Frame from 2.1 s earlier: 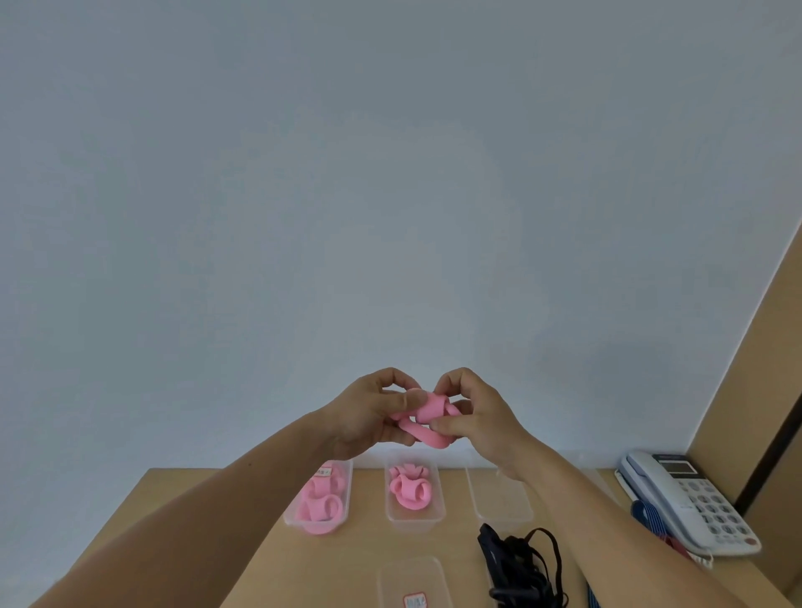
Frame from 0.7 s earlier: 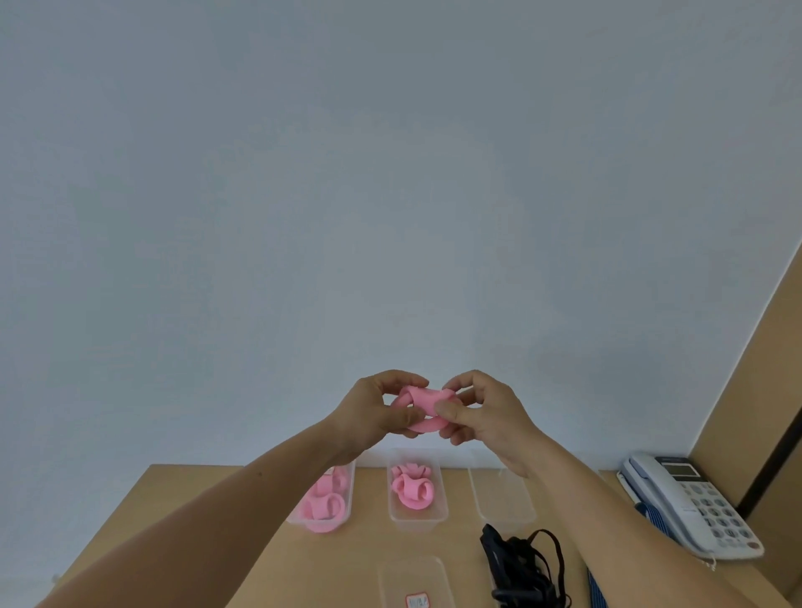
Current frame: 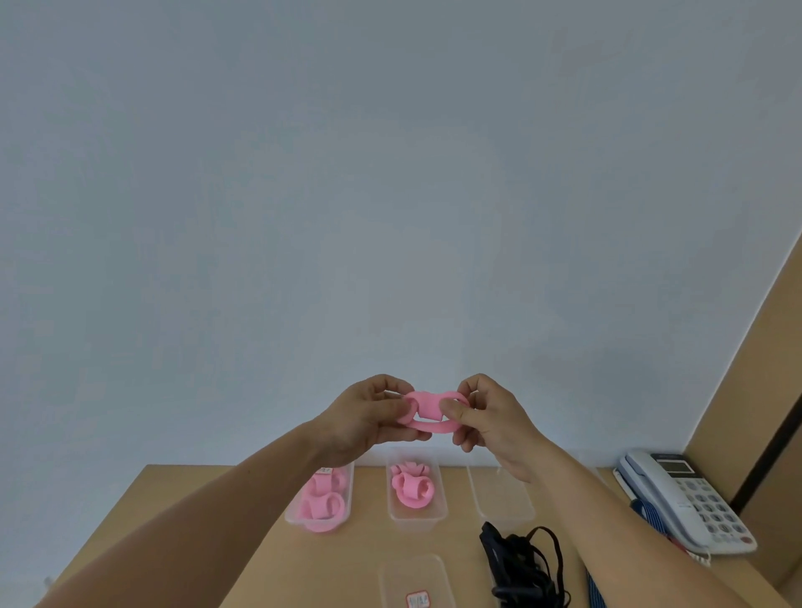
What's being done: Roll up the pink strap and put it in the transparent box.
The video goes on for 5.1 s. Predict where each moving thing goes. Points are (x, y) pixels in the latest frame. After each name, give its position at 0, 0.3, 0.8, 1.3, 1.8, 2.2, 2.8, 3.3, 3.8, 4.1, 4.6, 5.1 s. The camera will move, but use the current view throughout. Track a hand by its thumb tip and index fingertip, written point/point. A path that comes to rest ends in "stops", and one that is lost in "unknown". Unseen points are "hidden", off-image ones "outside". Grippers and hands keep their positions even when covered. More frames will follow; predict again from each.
pink strap: (432, 410) (434, 403) (424, 405) (397, 435) (415, 480) (421, 500) (419, 506) (417, 510) (419, 509) (418, 511) (419, 507) (414, 512)
left hand: (414, 407)/(414, 399) (419, 396)/(411, 392) (409, 402)/(397, 393) (390, 431)/(394, 414) (407, 472)/(409, 465) (414, 486)/(413, 492) (412, 493)/(406, 495) (410, 493)/(411, 499) (409, 500)/(400, 513) (406, 509)/(404, 511) (406, 505)/(410, 500) (400, 503)/(396, 521)
right hand: (440, 405)/(457, 405) (445, 395)/(459, 400) (432, 392)/(449, 403) (406, 426)/(415, 428) (424, 478)/(418, 471) (430, 493)/(424, 496) (423, 511)/(423, 497) (427, 499)/(425, 501) (423, 503)/(424, 495) (429, 517)/(431, 513) (430, 505)/(430, 498) (421, 525)/(428, 518)

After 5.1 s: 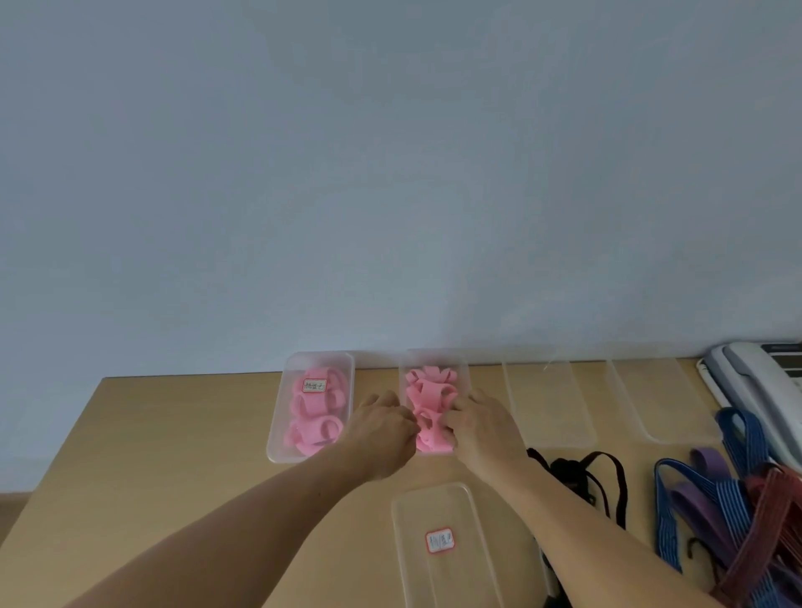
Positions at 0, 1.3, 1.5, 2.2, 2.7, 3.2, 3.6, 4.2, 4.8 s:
transparent lid with label: (442, 549) (440, 569) (438, 566) (449, 418) (439, 406) (438, 408) (441, 415) (440, 415) (439, 408)
left hand: (414, 433)/(411, 442) (377, 513)/(390, 476) (373, 519)/(385, 481) (402, 389)/(395, 370) (397, 376)/(394, 363) (396, 376)/(392, 363) (440, 395)/(431, 357) (461, 412)/(441, 366) (456, 401)/(432, 365)
right hand: (443, 449)/(452, 443) (421, 558)/(480, 524) (428, 548)/(478, 526) (462, 385)/(475, 379) (455, 366)/(465, 368) (459, 373)/(464, 378) (457, 380)/(461, 387) (459, 377)/(456, 352) (471, 418)/(460, 394)

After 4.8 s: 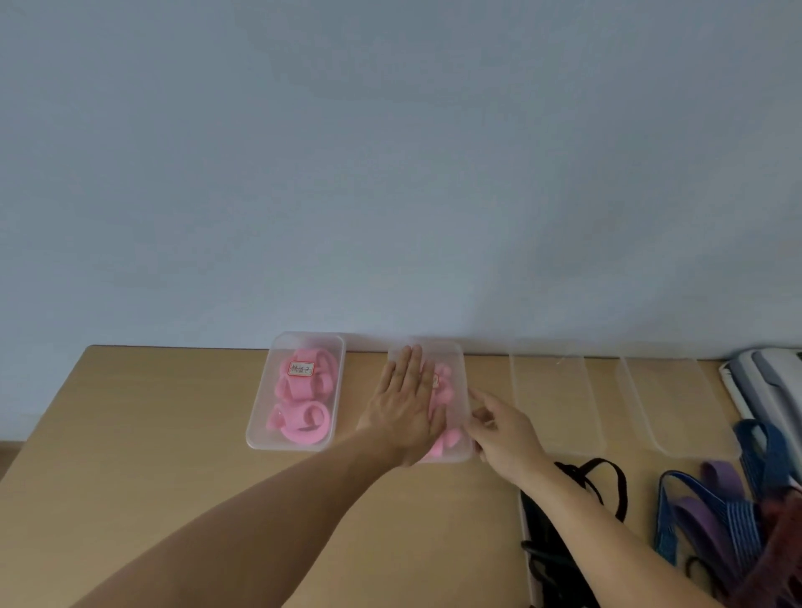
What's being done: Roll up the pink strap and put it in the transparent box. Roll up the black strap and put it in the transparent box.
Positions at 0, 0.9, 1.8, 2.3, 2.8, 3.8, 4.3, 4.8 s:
black strap with hooks: (548, 552) (548, 552) (548, 552) (547, 538) (569, 523) (686, 423) (636, 420) (641, 388)
left hand: (448, 398)/(427, 354) (436, 388)/(425, 345) (501, 420)/(503, 395) (534, 528)/(538, 499) (598, 485)/(587, 459) (762, 334)/(797, 341) (774, 254)/(790, 269) (583, 303)/(582, 328)
right hand: (464, 414)/(454, 388) (465, 420)/(455, 402) (569, 442)/(567, 431) (576, 573)/(572, 533) (630, 486)/(611, 482) outside outside/(754, 310) (733, 461)/(701, 444)

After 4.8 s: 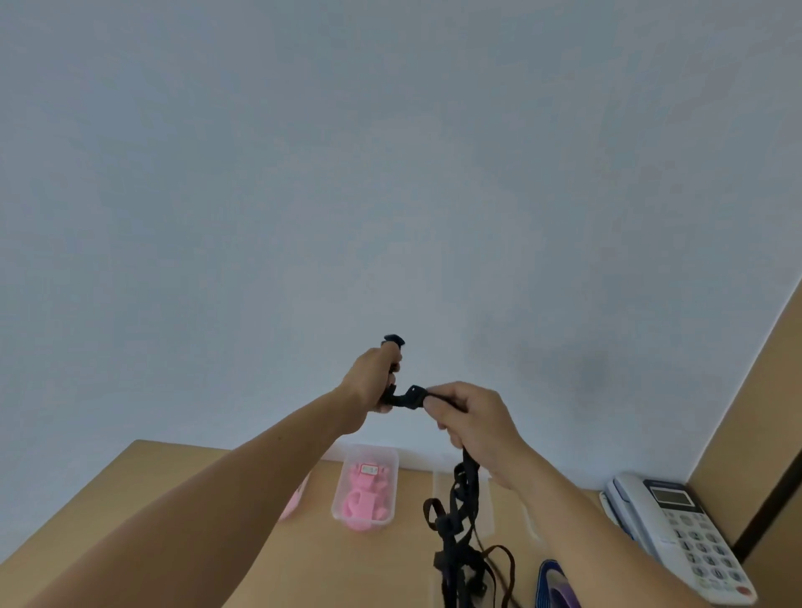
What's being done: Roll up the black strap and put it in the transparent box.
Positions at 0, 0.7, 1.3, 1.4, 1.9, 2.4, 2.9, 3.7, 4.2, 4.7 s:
black strap with hooks: (439, 414) (454, 398) (421, 416) (419, 410) (423, 408) (435, 405) (416, 380) (422, 381) (392, 360) (425, 430)
left hand: (395, 361)/(396, 370) (437, 386)/(426, 402) (432, 365)/(437, 388) (432, 364)/(442, 383) (396, 330)/(394, 344) (433, 393)/(406, 412) (422, 368)/(423, 378) (433, 353)/(439, 361) (402, 331)/(399, 341) (440, 447)/(450, 430)
right hand: (427, 402)/(420, 398) (451, 383)/(456, 375) (450, 391)/(423, 369) (450, 386)/(429, 370) (417, 428)/(416, 424) (444, 384)/(446, 393) (450, 377)/(448, 376) (438, 383)/(439, 348) (421, 416)/(421, 437) (433, 396)/(448, 396)

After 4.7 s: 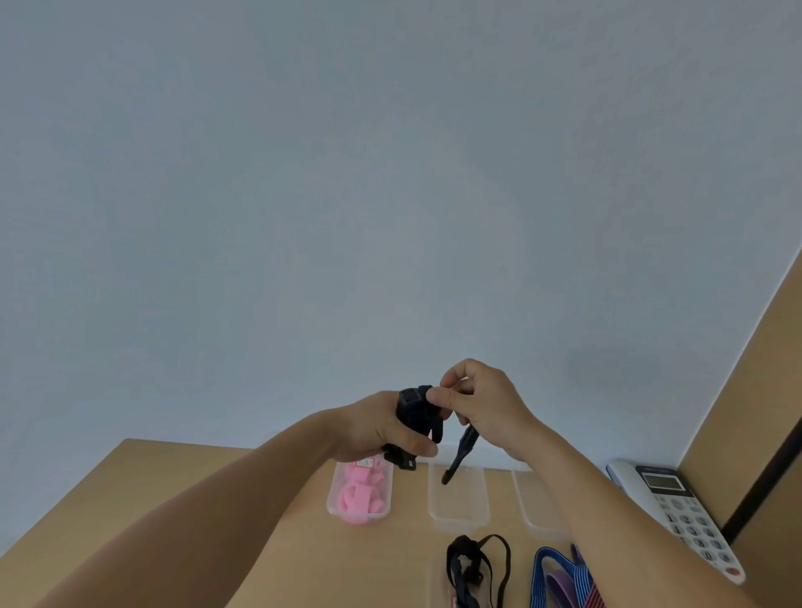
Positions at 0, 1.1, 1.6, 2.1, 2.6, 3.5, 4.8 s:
black strap with hooks: (420, 424) (402, 367) (373, 366) (387, 401) (431, 429) (466, 459) (460, 478)
left hand: (435, 442)/(445, 424) (416, 360)/(416, 360) (388, 363)/(383, 361) (401, 405)/(408, 400) (447, 458)/(446, 437) (449, 450)/(448, 461) (456, 490)/(451, 455)
right hand: (427, 390)/(443, 389) (447, 370)/(425, 359) (425, 399)/(418, 381) (410, 389)/(398, 372) (428, 410)/(426, 430) (466, 449)/(460, 448) (469, 477)/(464, 464)

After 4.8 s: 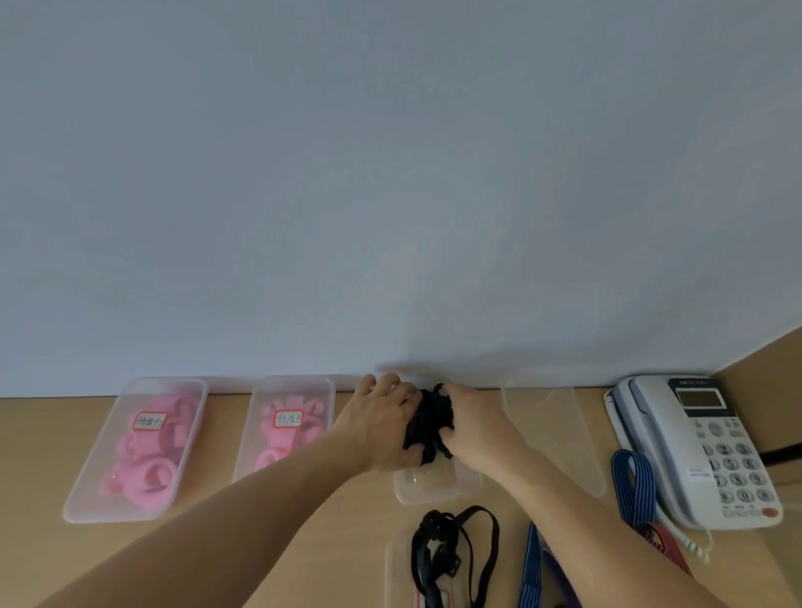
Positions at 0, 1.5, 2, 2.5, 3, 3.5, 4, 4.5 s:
black strap with hooks: (430, 424) (430, 435) (422, 450) stops
black strap with hooks: (444, 555) (444, 555) (439, 587) outside outside (398, 602) (352, 565) outside
left hand: (424, 445)/(418, 386) (412, 443)/(410, 394) (384, 596)/(395, 539) outside (471, 534)/outside (288, 377)/(279, 421) (177, 384)/(190, 431) outside
right hand: (443, 425)/(436, 402) (446, 439)/(441, 425) outside (458, 599)/outside outside/(443, 605) outside outside unknown

